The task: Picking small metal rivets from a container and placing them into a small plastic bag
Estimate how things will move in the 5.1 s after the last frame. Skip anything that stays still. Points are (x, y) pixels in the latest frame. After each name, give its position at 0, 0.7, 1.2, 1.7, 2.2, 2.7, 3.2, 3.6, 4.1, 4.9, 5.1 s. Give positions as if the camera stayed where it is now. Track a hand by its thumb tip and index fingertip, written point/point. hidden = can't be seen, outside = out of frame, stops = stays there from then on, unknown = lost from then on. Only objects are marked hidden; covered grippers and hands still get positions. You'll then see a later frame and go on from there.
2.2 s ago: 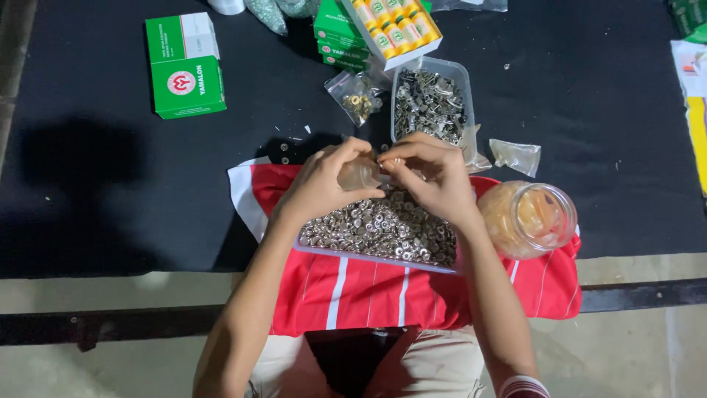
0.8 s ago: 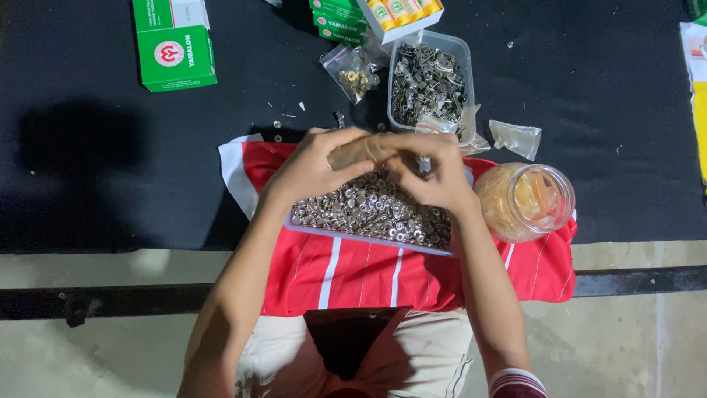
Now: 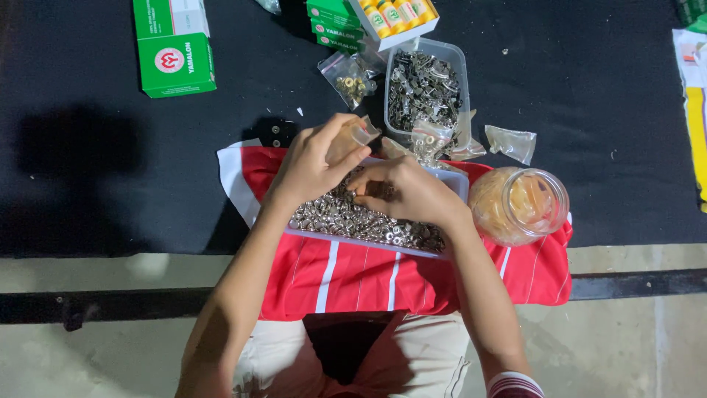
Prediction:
small clear plastic bag: (352, 137) (343, 148) (353, 157) (341, 134) (332, 125) (335, 130) (340, 148) (357, 177) (354, 185) stops
left hand: (367, 150)/(364, 123) (368, 169)/(368, 149) (373, 171)/(378, 137) (343, 135)/(356, 119) (331, 126)/(341, 112) (342, 131)/(346, 110) (361, 180)/(351, 125) (374, 202)/(368, 166) (370, 207)/(372, 167) (373, 205)/(369, 167) (367, 208)/(368, 174)
right hand: (359, 202)/(352, 194) (367, 166)/(366, 157) (381, 155)/(381, 152) (384, 148)/(386, 132) (336, 229)/(327, 191) (319, 233)/(294, 212) (338, 222)/(326, 214) (385, 192)/(379, 172) (390, 194)/(381, 169) (385, 196)/(379, 179) (382, 197)/(378, 185)

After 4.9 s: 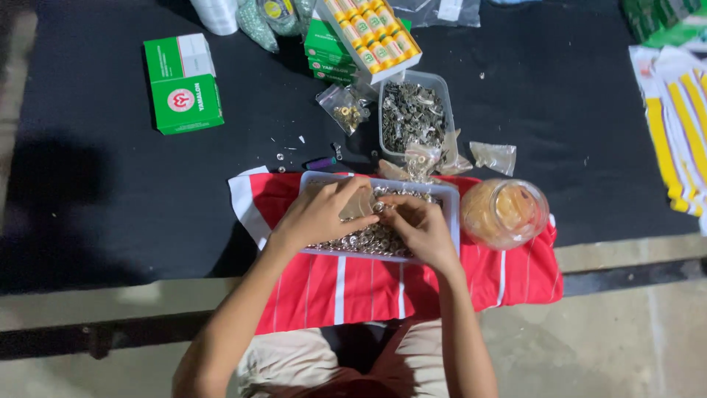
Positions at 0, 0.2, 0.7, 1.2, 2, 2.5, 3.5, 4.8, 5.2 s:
small clear plastic bag: (358, 203) (357, 206) (356, 206) (357, 212) (359, 211) (358, 207) (357, 208) (345, 195) (338, 177)
left hand: (375, 221)/(369, 187) (370, 224)/(368, 193) (364, 225)/(368, 196) (365, 235)/(369, 201) (372, 236)/(370, 199) (372, 232)/(367, 196) (371, 233)/(367, 200) (368, 208)/(360, 184) (351, 185)/(349, 163)
right hand: (385, 211)/(378, 197) (383, 212)/(378, 202) (376, 219)/(376, 198) (371, 218)/(373, 205) (380, 211)/(378, 200) (402, 193)/(396, 184) (399, 193)/(395, 182) (409, 195)/(410, 187) (379, 237)/(383, 218)

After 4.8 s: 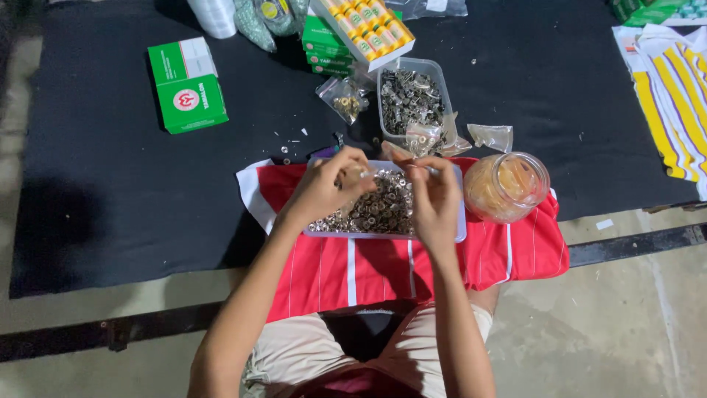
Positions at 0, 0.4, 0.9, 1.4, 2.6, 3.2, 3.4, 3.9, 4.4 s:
small clear plastic bag: (355, 176) (347, 158) (360, 194) (360, 190) (352, 190) (348, 188) (347, 190) (353, 192) (359, 196)
left hand: (377, 187)/(368, 165) (360, 164)/(357, 145) (371, 202)/(370, 194) (366, 193)/(371, 193) (373, 207)/(376, 197) (372, 208)/(377, 196) (372, 208)/(376, 197) (374, 213)/(381, 194) (362, 212)/(382, 181)
right hand: (416, 172)/(417, 163) (388, 217)/(392, 198) (409, 199)/(407, 195) (376, 213)/(376, 207) (377, 207)/(380, 198) (375, 214)/(380, 206) (380, 204)/(390, 185) (379, 210)/(380, 205) (368, 201)/(371, 198)

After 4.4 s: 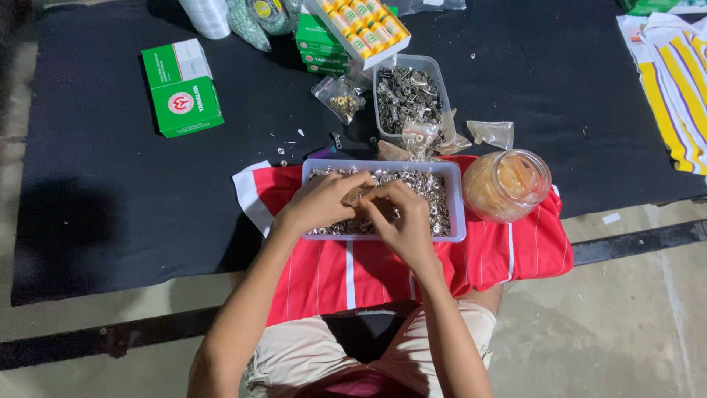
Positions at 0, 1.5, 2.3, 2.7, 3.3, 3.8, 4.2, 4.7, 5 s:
small clear plastic bag: (355, 197) (345, 196) (352, 198) (350, 196) (345, 185) (346, 174) (340, 168) (345, 168) (346, 173)
left hand: (358, 213)/(377, 181) (371, 196)/(373, 190) (360, 205)/(370, 189) (356, 206)/(369, 190) (372, 187)/(373, 182) (374, 192)/(352, 162) (373, 183)/(353, 184) (367, 177)/(361, 171) (361, 181)/(359, 163)
right hand: (362, 202)/(366, 199) (373, 199)/(374, 183) (368, 206)/(385, 196) (350, 219)/(361, 197) (382, 201)/(399, 185) (346, 218)/(375, 170) (367, 202)/(368, 181) (365, 197)/(371, 176) (366, 195)/(369, 181)

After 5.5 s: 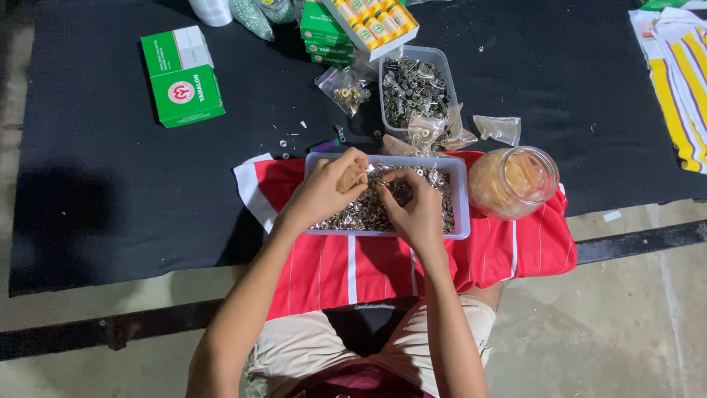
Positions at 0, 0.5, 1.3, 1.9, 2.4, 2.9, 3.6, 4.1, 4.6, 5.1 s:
left hand: (364, 192)/(367, 170) (370, 186)/(370, 172) (376, 202)/(366, 185) (368, 202)/(371, 179) (371, 179)/(364, 165) (369, 184)/(368, 165) (363, 190)/(373, 173) (361, 185)/(371, 170) (369, 186)/(376, 171) (360, 184)/(369, 163)
right hand: (377, 189)/(382, 179) (371, 189)/(372, 181) (371, 191)/(373, 188) (375, 193)/(363, 183) (363, 193)/(381, 164) (370, 192)/(372, 178) (379, 191)/(376, 178) (379, 186)/(376, 178) (378, 192)/(374, 184) (384, 183)/(385, 174)

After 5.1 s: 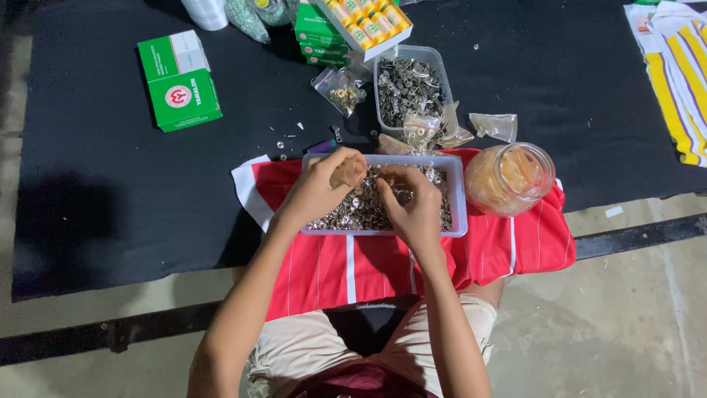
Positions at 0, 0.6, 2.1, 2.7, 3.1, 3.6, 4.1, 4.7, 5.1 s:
small clear plastic bag: (349, 172) (354, 189) (344, 178) (351, 188) (353, 186) (352, 170) stops
left hand: (356, 183)/(365, 162) (357, 198)/(366, 180) (361, 181)/(365, 172) (363, 197)/(367, 183) (359, 200)/(370, 172) (363, 184)/(359, 157) (360, 173)/(357, 150) (362, 185)/(368, 155) (353, 181)/(364, 151)
right hand: (380, 181)/(381, 172) (367, 194)/(368, 184) (366, 188)/(369, 176) (369, 189)/(368, 185) (360, 198)/(364, 192) (389, 208)/(412, 187) (359, 202)/(369, 172) (367, 204)/(371, 167) (379, 199)/(375, 161)

